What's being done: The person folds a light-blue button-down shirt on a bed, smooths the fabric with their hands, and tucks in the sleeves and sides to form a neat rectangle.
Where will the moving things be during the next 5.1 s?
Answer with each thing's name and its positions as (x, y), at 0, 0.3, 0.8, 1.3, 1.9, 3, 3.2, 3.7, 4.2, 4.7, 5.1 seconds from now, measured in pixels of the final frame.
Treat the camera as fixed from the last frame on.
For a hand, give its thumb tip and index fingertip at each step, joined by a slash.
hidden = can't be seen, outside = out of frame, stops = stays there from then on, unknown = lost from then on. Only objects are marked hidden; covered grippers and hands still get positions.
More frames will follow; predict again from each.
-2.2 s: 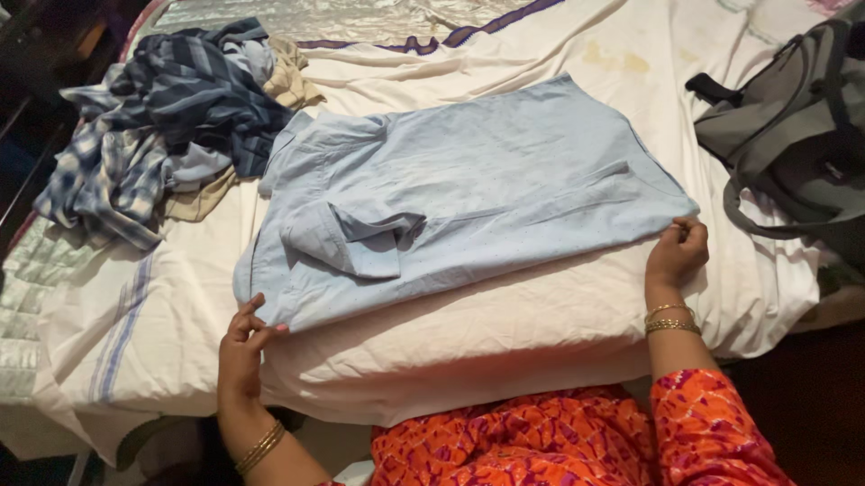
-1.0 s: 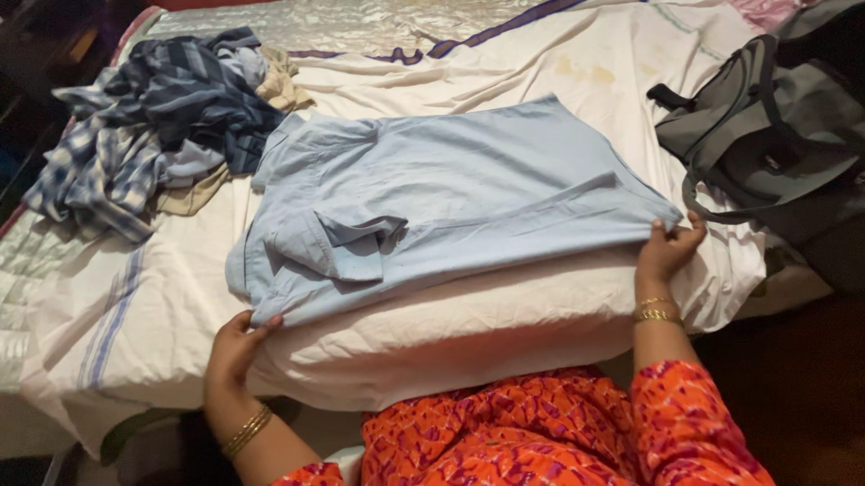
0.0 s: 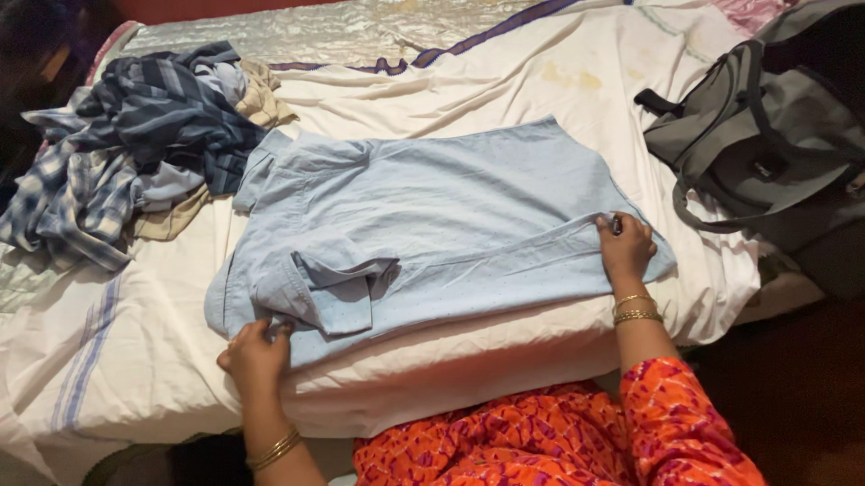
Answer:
left hand: (289, 325)/(270, 321) (277, 310)/(267, 312) (300, 319)/(277, 312) (298, 312)/(271, 303) (293, 315)/(269, 310) (305, 258)/(276, 251) (293, 271)/(268, 262) (269, 322)/(250, 331) (256, 335)/(249, 345) (260, 336)/(243, 337) (264, 334)/(254, 336)
right hand: (597, 223)/(614, 218) (617, 203)/(629, 204) (620, 210)/(622, 199) (389, 324)/(383, 289) (600, 246)/(623, 223) (598, 253)/(620, 234) (599, 252)/(622, 232) (601, 254)/(622, 232) (609, 223)/(626, 207) (605, 204)/(617, 207) (605, 205)/(611, 195)

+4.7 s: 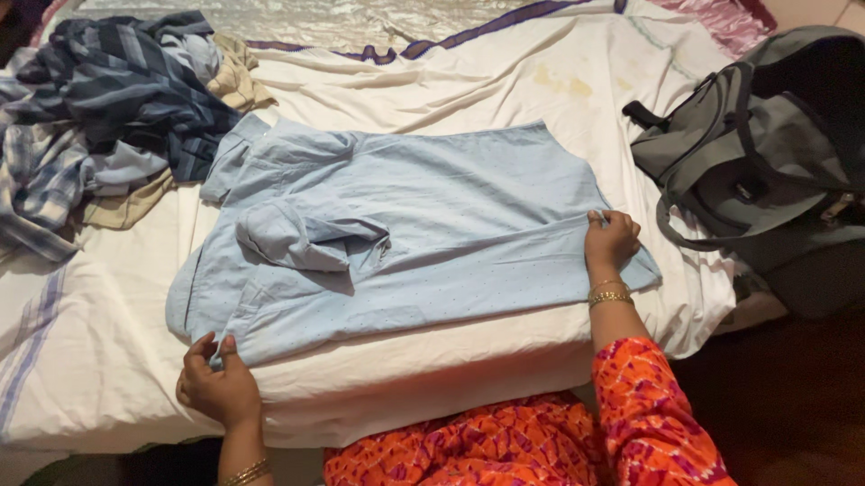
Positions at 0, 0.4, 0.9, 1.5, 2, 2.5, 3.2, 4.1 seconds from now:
light-blue button-down shirt: (408, 229) (411, 233) (410, 233) (411, 227) (415, 221) (417, 222) (425, 221) (427, 223)
left hand: (232, 338)/(212, 338) (236, 335)/(224, 337) (236, 334)/(228, 335) (233, 335)/(226, 335) (352, 305)/(350, 288) (391, 259)/(371, 229) (350, 256)/(343, 245) (312, 263)/(306, 261)
right hand: (590, 214)/(601, 216) (592, 214)/(598, 205) (360, 324)/(364, 281) (579, 241)/(608, 221) (575, 239)/(603, 221) stops

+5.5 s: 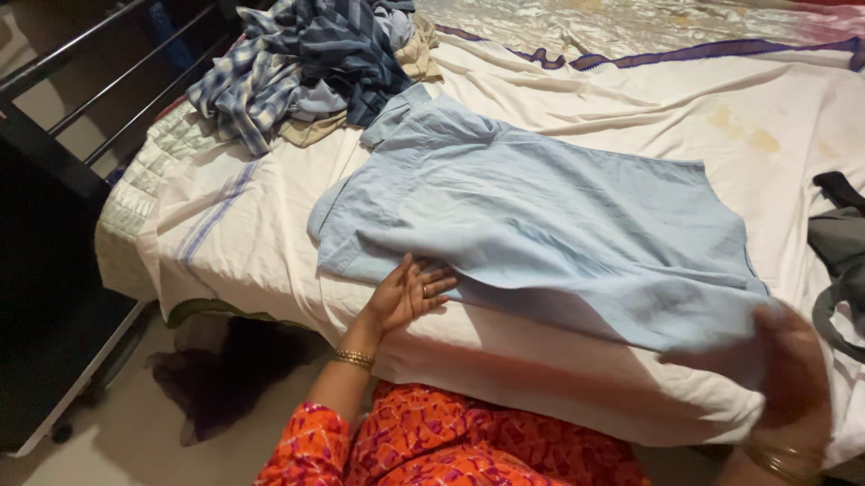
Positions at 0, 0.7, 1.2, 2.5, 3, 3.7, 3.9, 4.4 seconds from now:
light-blue button-down shirt: (534, 229) (520, 220) (525, 228) (527, 224) (521, 218) (517, 220) (523, 220) (534, 224)
left hand: (412, 255)/(438, 255) (348, 252)/(380, 230) (338, 239)/(368, 236) (352, 239)/(350, 236) (379, 259)/(386, 244) (368, 253)/(376, 248) (371, 254)/(376, 253) (378, 251)/(373, 250)
right hand: (717, 329)/(708, 327) (752, 282)/(772, 282) (734, 347)/(777, 364) (656, 342)/(646, 326) (698, 356)/(711, 334) (779, 363)/(771, 340) (782, 364)/(774, 345) (798, 395)/(805, 369)

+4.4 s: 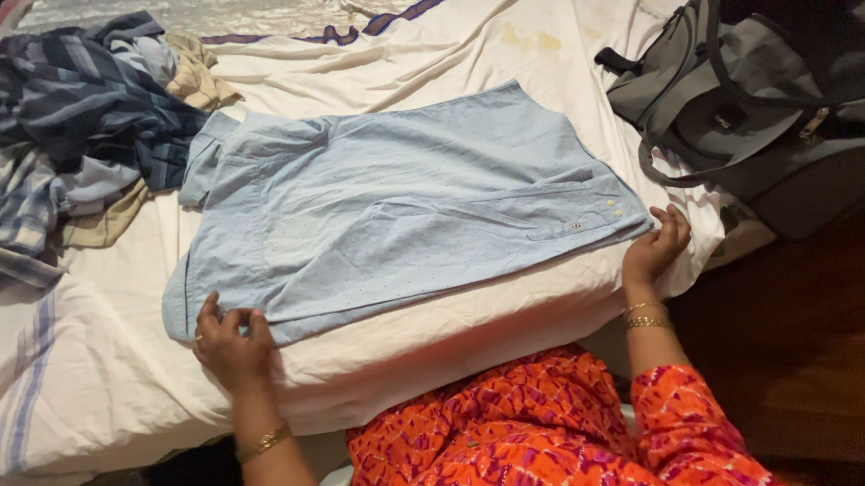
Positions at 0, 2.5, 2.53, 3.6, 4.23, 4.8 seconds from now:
left hand: (259, 314)/(253, 316) (139, 274)/(127, 251) (134, 275)/(122, 253) (232, 216)/(202, 202) (149, 286)/(104, 287) (145, 318)/(105, 324)
right hand: (654, 234)/(649, 212) (521, 208)/(545, 186) (520, 209)/(544, 186) (516, 207)/(538, 188) (536, 208)/(557, 184) (586, 206)/(614, 189)

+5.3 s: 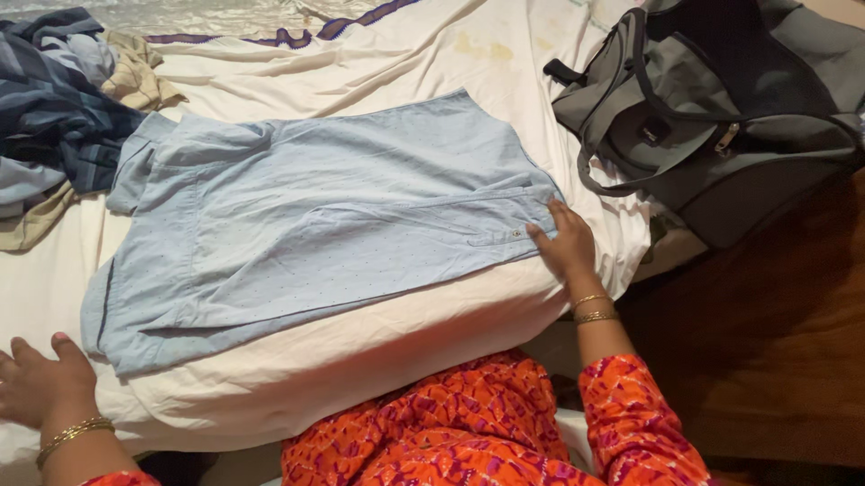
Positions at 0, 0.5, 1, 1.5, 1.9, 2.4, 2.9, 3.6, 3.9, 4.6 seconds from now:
light-blue button-down shirt: (331, 219) (333, 221) (341, 218) (341, 218) (341, 218) (347, 214) (348, 210) (318, 212) (319, 210) (332, 206)
left hand: (57, 340)/(17, 349) (63, 339)/(19, 347) (61, 344)/(19, 351) (52, 341)/(9, 349) (61, 348)/(12, 351) (33, 354)/outside (51, 347)/outside (112, 343)/(76, 341) (78, 328)/(48, 322) (224, 256)/(206, 243)
right hand: (530, 226)/(552, 203) (551, 199)/(571, 176) (584, 203)/(617, 190) (581, 200)/(612, 189) (578, 185)/(602, 184) (386, 204)/(391, 175) (388, 210)/(394, 186) (398, 209)/(411, 185) (405, 215)/(419, 191) (402, 222)/(415, 198)

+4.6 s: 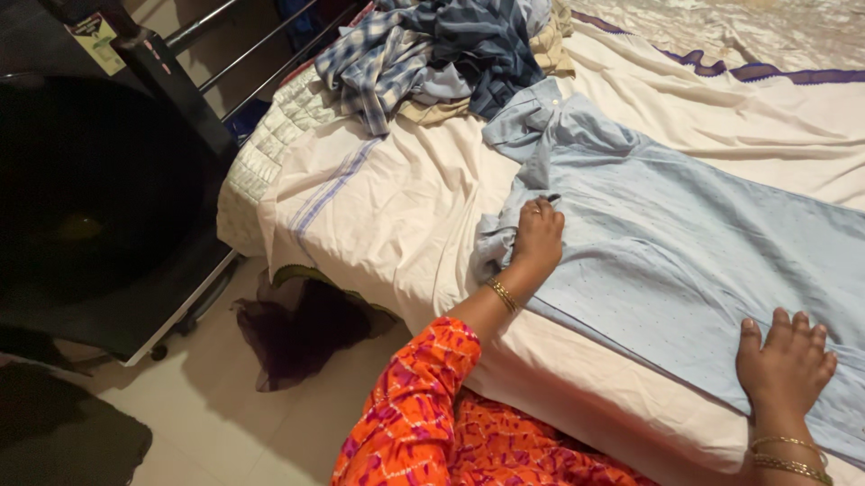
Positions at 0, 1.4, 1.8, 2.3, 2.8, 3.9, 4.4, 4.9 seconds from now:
light-blue button-down shirt: (683, 257) (654, 264) (655, 276) (673, 278) (701, 287) (702, 284) (675, 271) (682, 271)
left hand: (555, 230)/(550, 211) (366, 143)/(347, 128) (352, 150)/(349, 143) (396, 211)/(393, 201) (514, 263)/(503, 289) (533, 276)/(523, 266) (635, 328)/(633, 301) (636, 331)/(633, 296)
right hand: (749, 325)/(782, 312) (752, 336)/(787, 331) (738, 340)/(777, 324) (753, 346)/(790, 329) (756, 350)/(792, 329) (704, 350)/(758, 326) (604, 366)/(635, 322) (838, 399)/outside

